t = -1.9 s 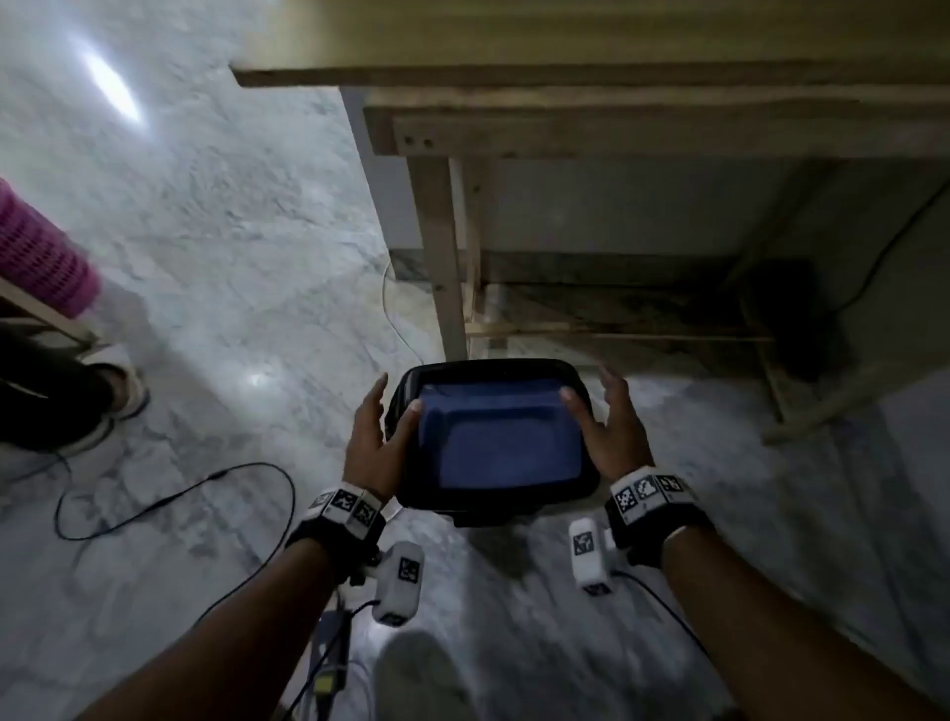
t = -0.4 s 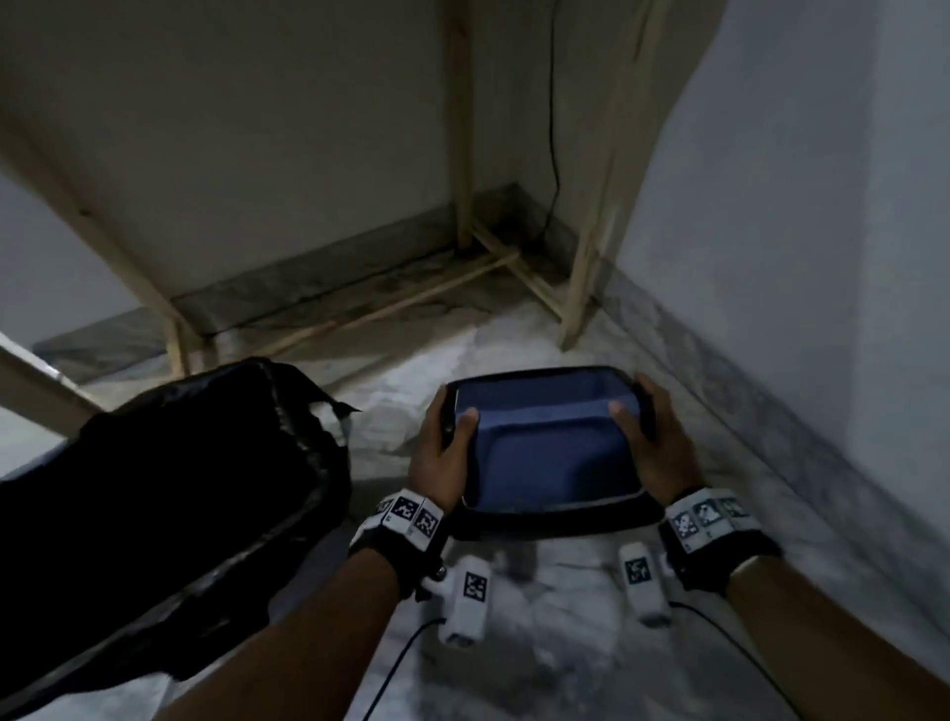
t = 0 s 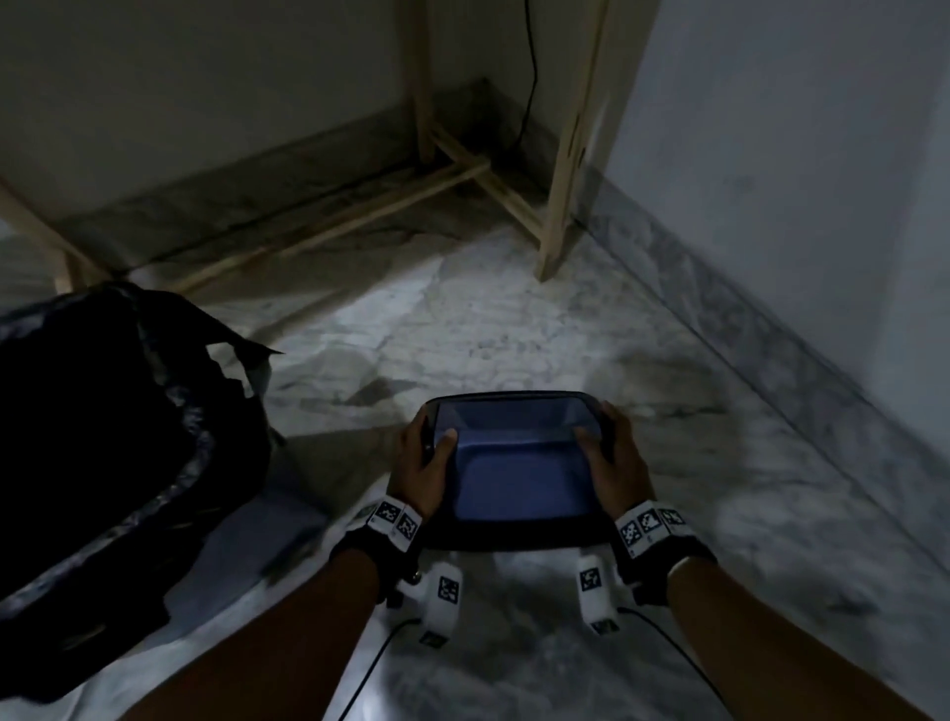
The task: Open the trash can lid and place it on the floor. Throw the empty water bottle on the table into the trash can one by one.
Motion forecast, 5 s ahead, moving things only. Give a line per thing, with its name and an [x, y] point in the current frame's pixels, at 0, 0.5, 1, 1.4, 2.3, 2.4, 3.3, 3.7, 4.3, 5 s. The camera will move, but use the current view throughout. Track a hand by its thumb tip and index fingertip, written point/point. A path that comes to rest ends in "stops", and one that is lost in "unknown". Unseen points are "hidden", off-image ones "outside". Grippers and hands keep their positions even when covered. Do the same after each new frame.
blue trash can lid with black rim: [517, 468] [506, 434] stops
left hand: [453, 423]/[428, 406] [431, 370]/[404, 348] unknown
right hand: [581, 425]/[601, 401] [643, 346]/[654, 308] unknown

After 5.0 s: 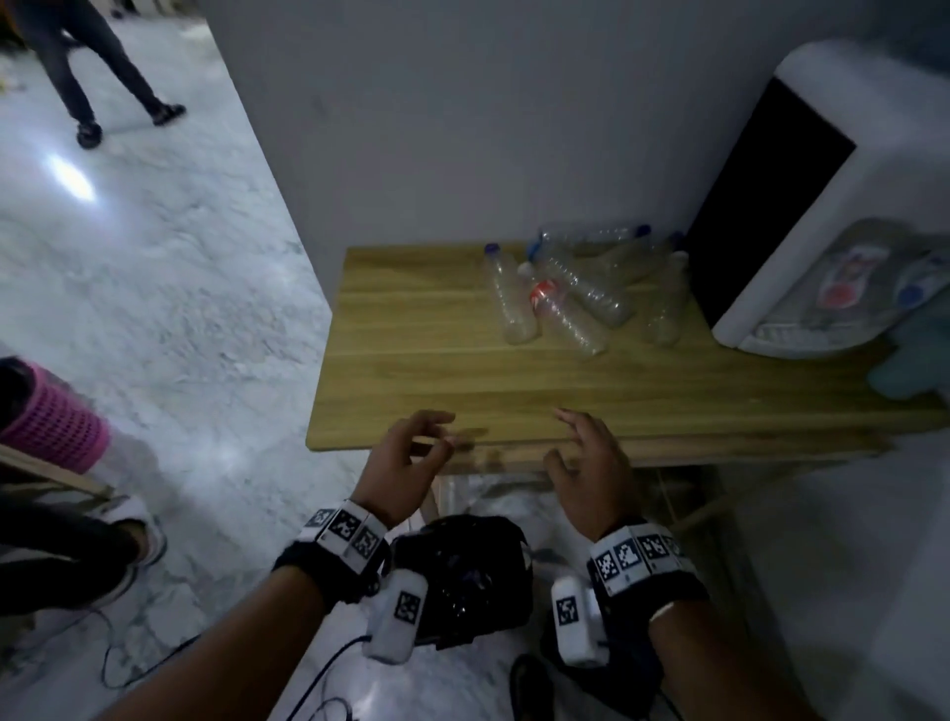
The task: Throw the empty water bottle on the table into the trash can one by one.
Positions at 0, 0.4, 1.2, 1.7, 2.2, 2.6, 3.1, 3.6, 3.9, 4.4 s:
clear bottle with dark blue cap: [509, 294] [509, 294] [496, 349] [398, 661] [429, 618] hidden hidden hidden hidden hidden
clear bottle with red label: [564, 312] [564, 312] [572, 359] [534, 614] [490, 594] hidden hidden hidden hidden hidden
left hand: [454, 438]/[457, 424] [529, 320]/[512, 289] [502, 380]/[488, 339] [388, 680]/[391, 631] [423, 612]/[415, 608] [439, 589]/[432, 583] [457, 501]/[461, 488] [587, 311]/[574, 295] [629, 281]/[585, 254] [605, 301]/[578, 277]
right hand: [552, 451]/[552, 415] [574, 350]/[579, 308] [584, 403]/[597, 350] [544, 651]/[546, 600] [486, 596]/[502, 578] [507, 585]/[512, 556] [542, 498]/[543, 459] [663, 336]/[674, 306] [652, 314]/[673, 276] [642, 328]/[649, 302]

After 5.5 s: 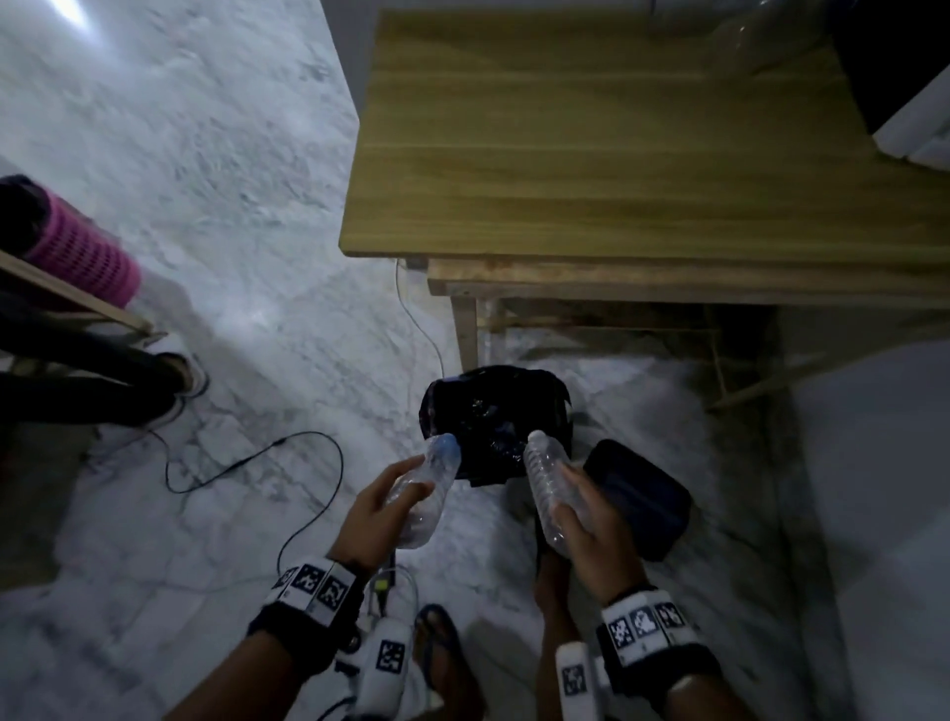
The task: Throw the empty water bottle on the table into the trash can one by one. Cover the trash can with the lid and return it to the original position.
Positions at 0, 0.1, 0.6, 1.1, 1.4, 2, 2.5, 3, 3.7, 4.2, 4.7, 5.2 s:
clear bottle with light blue cap: [426, 489] [436, 491] [491, 420] hidden hidden hidden hidden hidden hidden hidden hidden hidden
clear bottle with white cap: [555, 491] [541, 486] [526, 413] hidden hidden hidden hidden hidden hidden hidden hidden hidden
clear bottle with dark blue cap: [712, 12] [712, 12] [712, 12] [712, 12] [712, 12] outside [713, 38] [633, 175] [430, 467] [459, 456] [457, 432] [457, 432]
clear bottle with dark blue cap: [764, 37] [764, 37] [764, 37] [764, 37] [764, 37] [783, 21] [772, 71] [740, 187] [582, 488] [543, 446] [521, 425] [521, 425]
left hand: [434, 480]/[433, 461] [444, 480]/[443, 466] [484, 427]/[466, 432] [544, 335]/[547, 331] [626, 132]/[630, 136] [705, 22]/outside [703, 65]/[727, 8] [622, 139]/[660, 105] [421, 444]/[435, 431] [463, 429]/[461, 437] [473, 445]/[466, 445] [555, 502]/[556, 496]
right hand: [557, 504]/[552, 461] [543, 489]/[539, 460] [541, 418]/[550, 405] [611, 323]/[606, 300] [714, 139]/[701, 123] [727, 21]/outside [744, 101]/[758, 63] [758, 191]/[776, 119] [585, 488]/[588, 456] [543, 417]/[549, 419] [564, 443]/[566, 439] [676, 528]/[686, 515]

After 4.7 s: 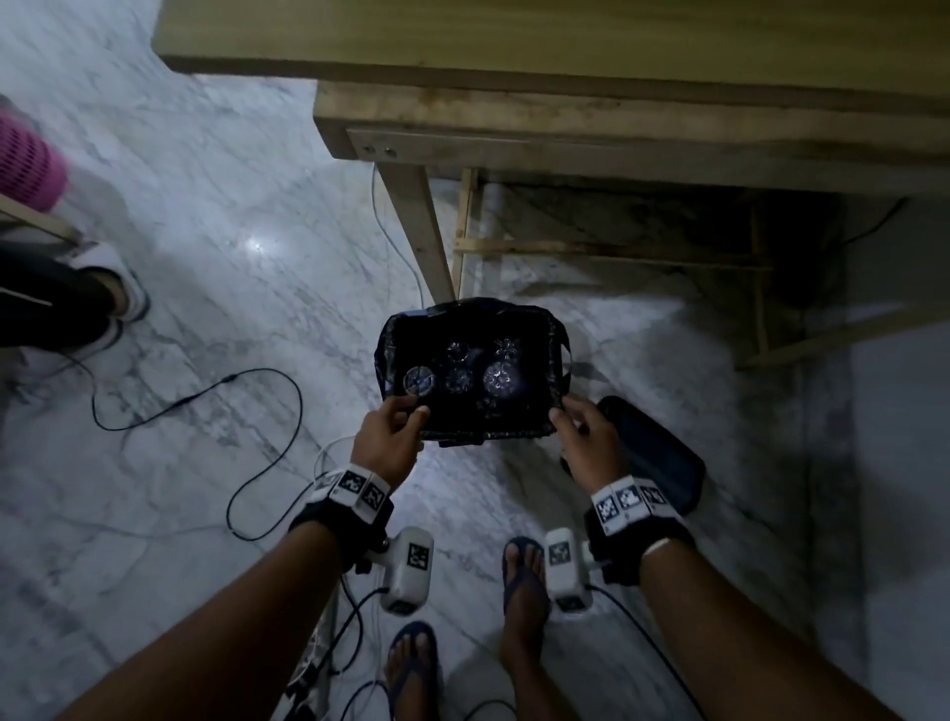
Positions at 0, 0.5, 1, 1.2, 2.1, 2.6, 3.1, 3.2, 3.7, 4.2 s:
blue trash can lid with black rim: [652, 450] [652, 450] [652, 450] [631, 466] [736, 441] [512, 382] [468, 362] stops
left hand: [426, 405]/[420, 403] [531, 486]/[534, 477] [603, 462]/[598, 435] [613, 441]/[606, 410] [698, 431]/[686, 375] [449, 381]/[432, 344] [409, 362]/[385, 326] [412, 358]/[388, 325] [412, 356]/[391, 327] [410, 367]/[387, 330]
right hand: [550, 409]/[555, 401] [692, 527]/[706, 509] [688, 515]/[716, 508] [682, 496]/[713, 492] [839, 502]/[895, 483] [590, 394]/[629, 356] [518, 350]/[550, 324] [520, 348]/[550, 324] [525, 351]/[553, 325] [524, 355]/[550, 325]

